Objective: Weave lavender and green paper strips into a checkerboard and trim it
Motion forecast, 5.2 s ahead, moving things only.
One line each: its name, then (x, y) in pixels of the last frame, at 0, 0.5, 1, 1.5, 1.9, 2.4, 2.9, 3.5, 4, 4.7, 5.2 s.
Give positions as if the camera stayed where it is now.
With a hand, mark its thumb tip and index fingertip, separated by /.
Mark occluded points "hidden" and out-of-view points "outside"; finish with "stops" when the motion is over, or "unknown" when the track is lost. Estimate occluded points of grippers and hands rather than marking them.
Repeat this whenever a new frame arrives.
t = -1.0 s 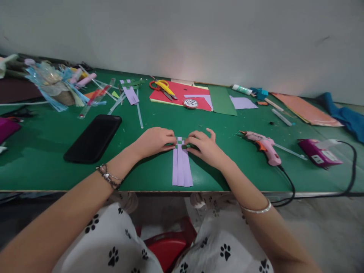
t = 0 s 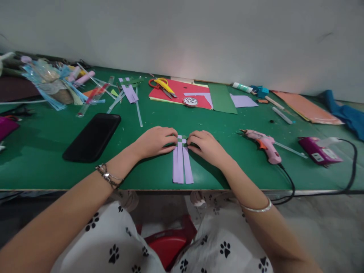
left hand: (176, 146)/(177, 143) (177, 169)/(186, 144) (178, 169)/(186, 146) (180, 158)/(185, 138) (179, 152)/(181, 135) (184, 148)/(183, 133) (189, 156)/(184, 135) (187, 155)/(183, 133) (180, 161)/(177, 137) (174, 158)/(176, 147) (174, 158)/(176, 146)
right hand: (188, 146)/(187, 146) (190, 144)/(188, 146) (194, 142)/(189, 146) (198, 140)/(192, 145) (195, 145)/(182, 147) (193, 148)/(182, 148) (197, 147)/(186, 147) (209, 136)/(199, 132) (211, 139)/(203, 139) (212, 142)/(206, 144) (201, 142)/(199, 147)

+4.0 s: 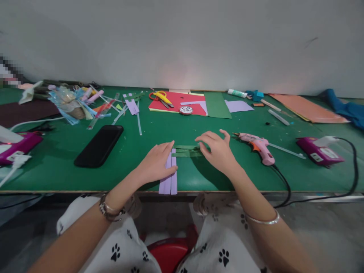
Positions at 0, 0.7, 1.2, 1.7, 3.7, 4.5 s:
left hand: (175, 165)/(173, 142) (169, 162)/(172, 152) (169, 162)/(172, 151) (169, 162)/(173, 150) (184, 149)/(177, 150) (177, 143)/(182, 143)
right hand: (202, 143)/(195, 143) (205, 146)/(200, 148) (194, 146)/(193, 151) (200, 142)/(198, 145) (262, 149)/(258, 153) (258, 144)/(262, 149)

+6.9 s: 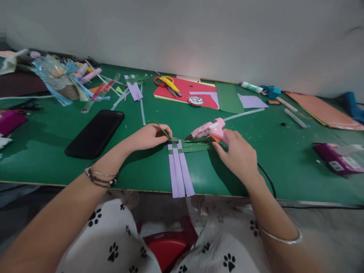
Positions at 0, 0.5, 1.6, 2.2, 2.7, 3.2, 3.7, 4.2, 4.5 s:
lavender and green woven paper strips: (179, 158) (209, 140) (202, 149) (195, 154) stops
pink hot glue gun: (212, 130) (256, 127) (293, 145) stops
left hand: (169, 139)/(170, 140) (180, 141)/(185, 136) (197, 163)/(196, 145) (189, 173)/(186, 150) (193, 165)/(190, 143) (192, 162)/(189, 141) stops
right hand: (216, 142)/(221, 137) (252, 139)/(260, 144) (279, 136)/(263, 129) (198, 135)/(189, 134) (209, 129)/(212, 135) (212, 132)/(213, 134) (214, 133)/(214, 135) (221, 133)/(220, 135) (209, 133)/(204, 126)

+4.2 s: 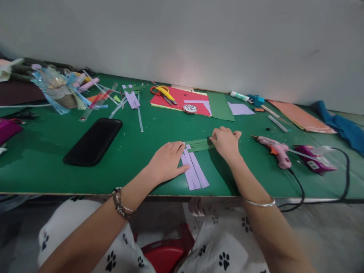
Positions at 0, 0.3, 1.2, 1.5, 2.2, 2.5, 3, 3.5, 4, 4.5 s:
left hand: (188, 165)/(184, 146) (188, 165)/(183, 146) (187, 165)/(181, 145) (187, 165)/(181, 145) (181, 153)/(178, 144) (183, 150)/(181, 143) (186, 155)/(184, 150) (190, 145)/(188, 145) (187, 145)/(187, 147) (186, 143)/(185, 145)
right hand: (213, 138)/(213, 140) (203, 138)/(198, 132) (190, 151)/(191, 142) (207, 139)/(205, 131) (218, 129)/(224, 140) (218, 131)/(224, 140) (218, 132)/(218, 138) stops

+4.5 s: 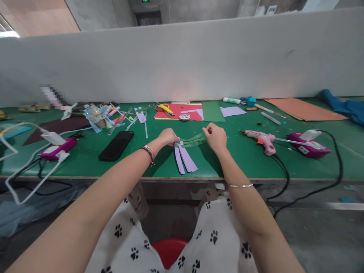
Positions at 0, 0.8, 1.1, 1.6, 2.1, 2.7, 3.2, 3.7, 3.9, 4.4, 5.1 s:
lavender and green woven paper strips: (184, 149) (160, 135) (156, 141) (161, 141) (177, 127) (157, 119) (176, 142) (173, 148) stops
left hand: (179, 142)/(179, 143) (157, 120)/(158, 114) (152, 112)/(152, 102) (152, 117)/(150, 114) (160, 126)/(164, 111) (156, 148)/(164, 143) (161, 164)/(157, 174) (164, 155)/(168, 149) (170, 162)/(175, 153) (170, 177)/(175, 161) (170, 181)/(176, 161)
right hand: (204, 129)/(205, 134) (190, 122)/(194, 128) (149, 134)/(158, 124) (158, 125)/(157, 127) (172, 115)/(172, 119) (148, 102)/(152, 107) (177, 135)/(177, 139) (172, 141)/(170, 143) (170, 144)/(168, 143) (170, 144)/(168, 143) (175, 147)/(170, 141)

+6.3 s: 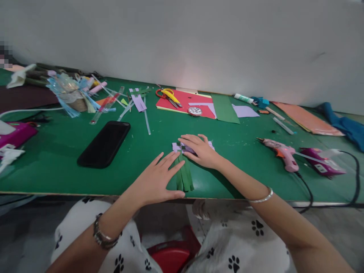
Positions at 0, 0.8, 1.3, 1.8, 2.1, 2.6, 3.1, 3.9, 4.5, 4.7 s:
right hand: (184, 151)/(176, 141) (188, 144)/(185, 143) (190, 144)/(191, 146) (195, 141)/(193, 143) (196, 141)/(196, 143) (199, 136)/(203, 141) (201, 135)/(206, 140) (203, 139)/(200, 140) (205, 143)/(203, 144) (203, 140)/(203, 140)

